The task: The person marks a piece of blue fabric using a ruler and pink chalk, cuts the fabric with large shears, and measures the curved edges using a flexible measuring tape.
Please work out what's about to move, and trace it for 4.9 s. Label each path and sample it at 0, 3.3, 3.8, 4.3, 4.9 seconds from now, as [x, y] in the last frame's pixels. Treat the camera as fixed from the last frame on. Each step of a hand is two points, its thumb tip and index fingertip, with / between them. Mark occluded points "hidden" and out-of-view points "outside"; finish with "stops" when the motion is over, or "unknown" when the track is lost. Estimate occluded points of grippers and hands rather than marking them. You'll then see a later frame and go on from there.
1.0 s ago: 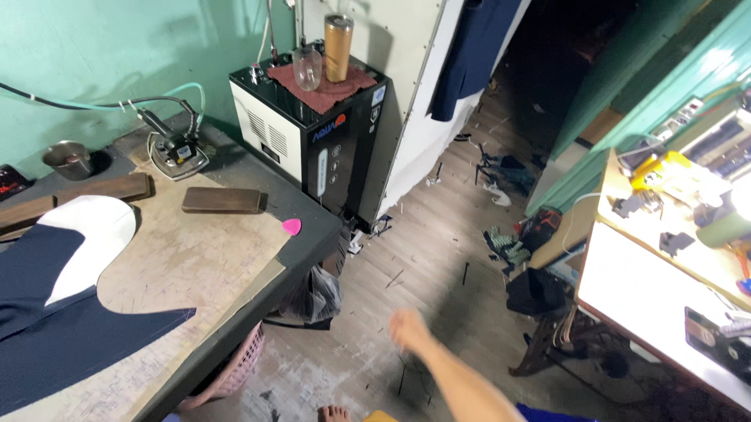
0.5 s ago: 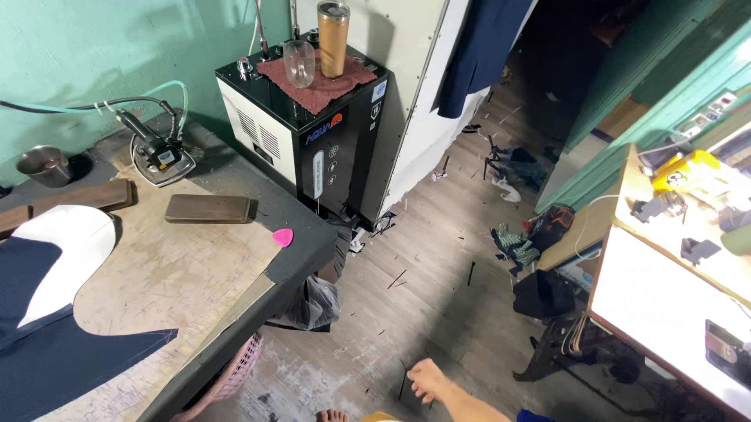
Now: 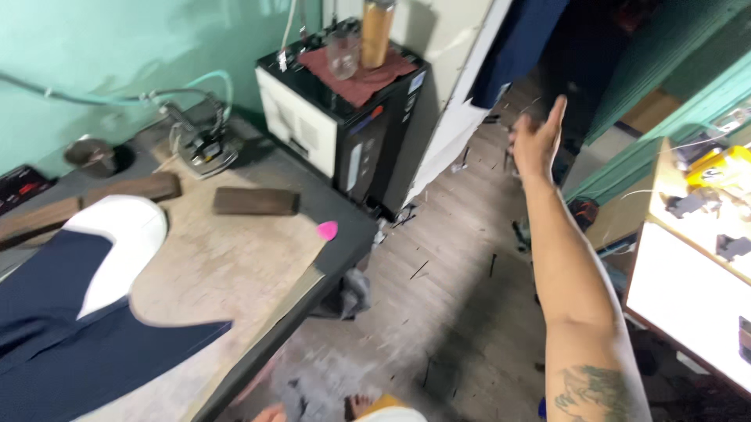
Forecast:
navy fabric piece with white curved interfacing: [65, 322] outside [1, 324] [23, 335] [12, 336]
left hand: [280, 407]/[283, 401] outside unknown
right hand: [518, 121]/[554, 102] [189, 292]/[198, 290] [199, 297]/[219, 285] [223, 290]/[234, 283] [149, 317]/[147, 292]

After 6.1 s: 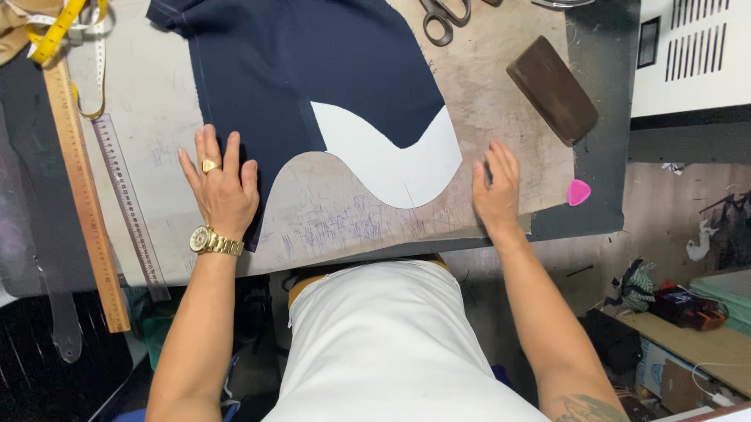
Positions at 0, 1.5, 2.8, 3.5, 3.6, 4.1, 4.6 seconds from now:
large metal shears: [441, 16] outside [358, 305] [342, 248] [342, 247] [362, 214] [362, 219]
left hand: [255, 159]/[237, 131] [368, 200]/[374, 181] [381, 184]/[394, 184] [388, 192]/[404, 190] [393, 193]/[400, 194] [388, 190]/[398, 194] [393, 194]/[401, 197]
right hand: [474, 163]/[478, 150] [456, 52]/[453, 44] [324, 302]/[317, 311] [312, 259]/[279, 263] [312, 252]/[282, 257] [328, 209]/[308, 214] [328, 212]/[312, 216]

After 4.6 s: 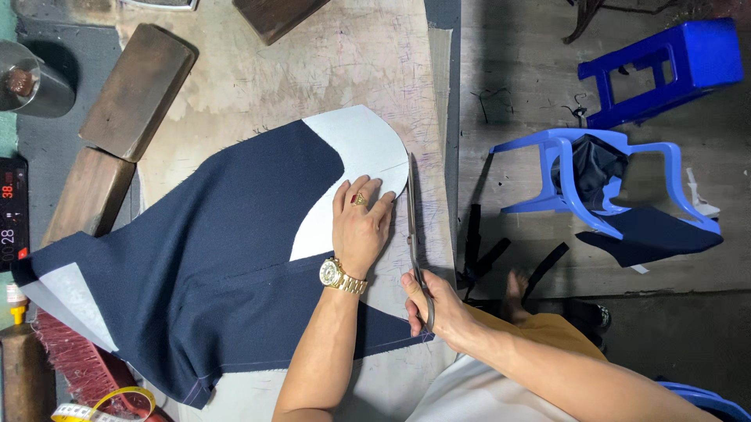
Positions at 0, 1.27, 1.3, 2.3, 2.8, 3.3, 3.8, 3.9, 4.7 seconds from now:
large metal shears: [413, 243] [523, 217] [532, 215] [298, 50] [307, 51] stops
left hand: [388, 203]/[393, 194] [389, 207]/[388, 194] [387, 205]/[384, 190] [340, 350]/[312, 361] [371, 375]/[347, 391] [404, 398]/[385, 404] [372, 392]/[355, 396] outside outside
right hand: [400, 274]/[402, 289] [501, 219]/[497, 243] [506, 219]/[505, 243] [355, 64]/[341, 55] [362, 96]/[356, 94] [371, 132]/[359, 132] [382, 169]/[370, 165] [385, 165]/[372, 161] [409, 251]/[399, 251]

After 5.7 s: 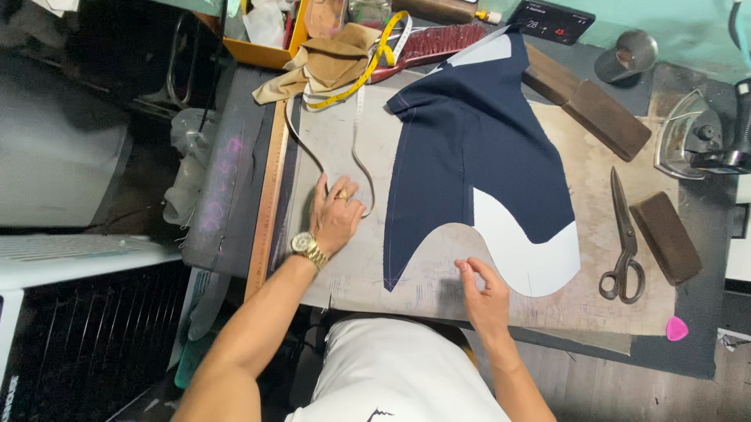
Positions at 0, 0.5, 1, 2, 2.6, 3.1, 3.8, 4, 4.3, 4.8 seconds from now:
yellow and white measuring tape: [358, 100] [343, 113] [362, 103] [456, 284] [436, 228] [382, 192] [447, 220] [463, 230] [488, 241] [516, 248]
left hand: [367, 212]/[360, 205] [355, 216]/[346, 216] [352, 78]/[350, 86] [465, 324]/[459, 321] [455, 252]/[445, 252] [306, 164]/[293, 144] [551, 308]/[548, 304] [561, 305]/[562, 302] [572, 299]/[574, 294] [580, 287]/[577, 286]
right hand: [457, 267]/[455, 262] [423, 274]/[425, 265] [486, 317]/[485, 307] [471, 369]/[474, 352] [473, 318]/[469, 295] [508, 305]/[500, 304] [566, 307]/[558, 297] [572, 303]/[566, 298] [581, 290]/[579, 289] [594, 279]/[593, 281]

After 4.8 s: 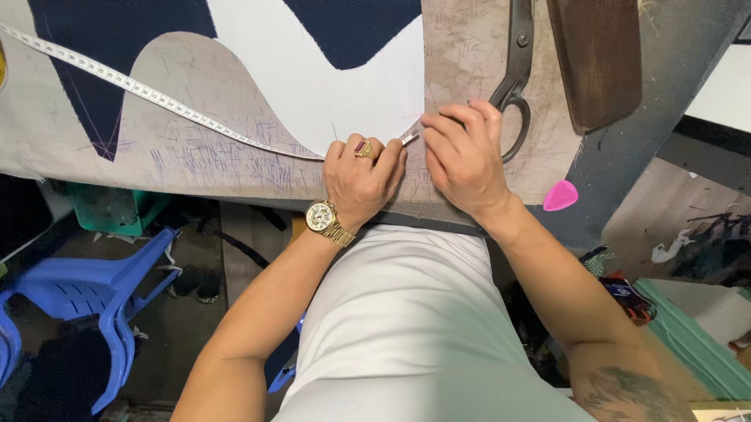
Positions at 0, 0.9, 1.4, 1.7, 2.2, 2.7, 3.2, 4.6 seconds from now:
yellow and white measuring tape: [153, 96] [164, 97] [169, 99] [171, 101] [173, 104] [174, 105] [175, 106] [208, 126]
left hand: [401, 146]/[397, 146] [403, 141]/[398, 142] [401, 141]/[396, 142] [402, 141]/[398, 138] [400, 142]/[398, 139] [400, 140]/[397, 140] [400, 137]/[396, 142] [369, 157]/[368, 161]
right hand: [425, 134]/[423, 137] [416, 125]/[421, 138] [418, 127]/[420, 136] [418, 126]/[419, 137] [418, 125]/[421, 137] [417, 125]/[423, 137] [415, 129]/[419, 139] [394, 142]/[403, 146]

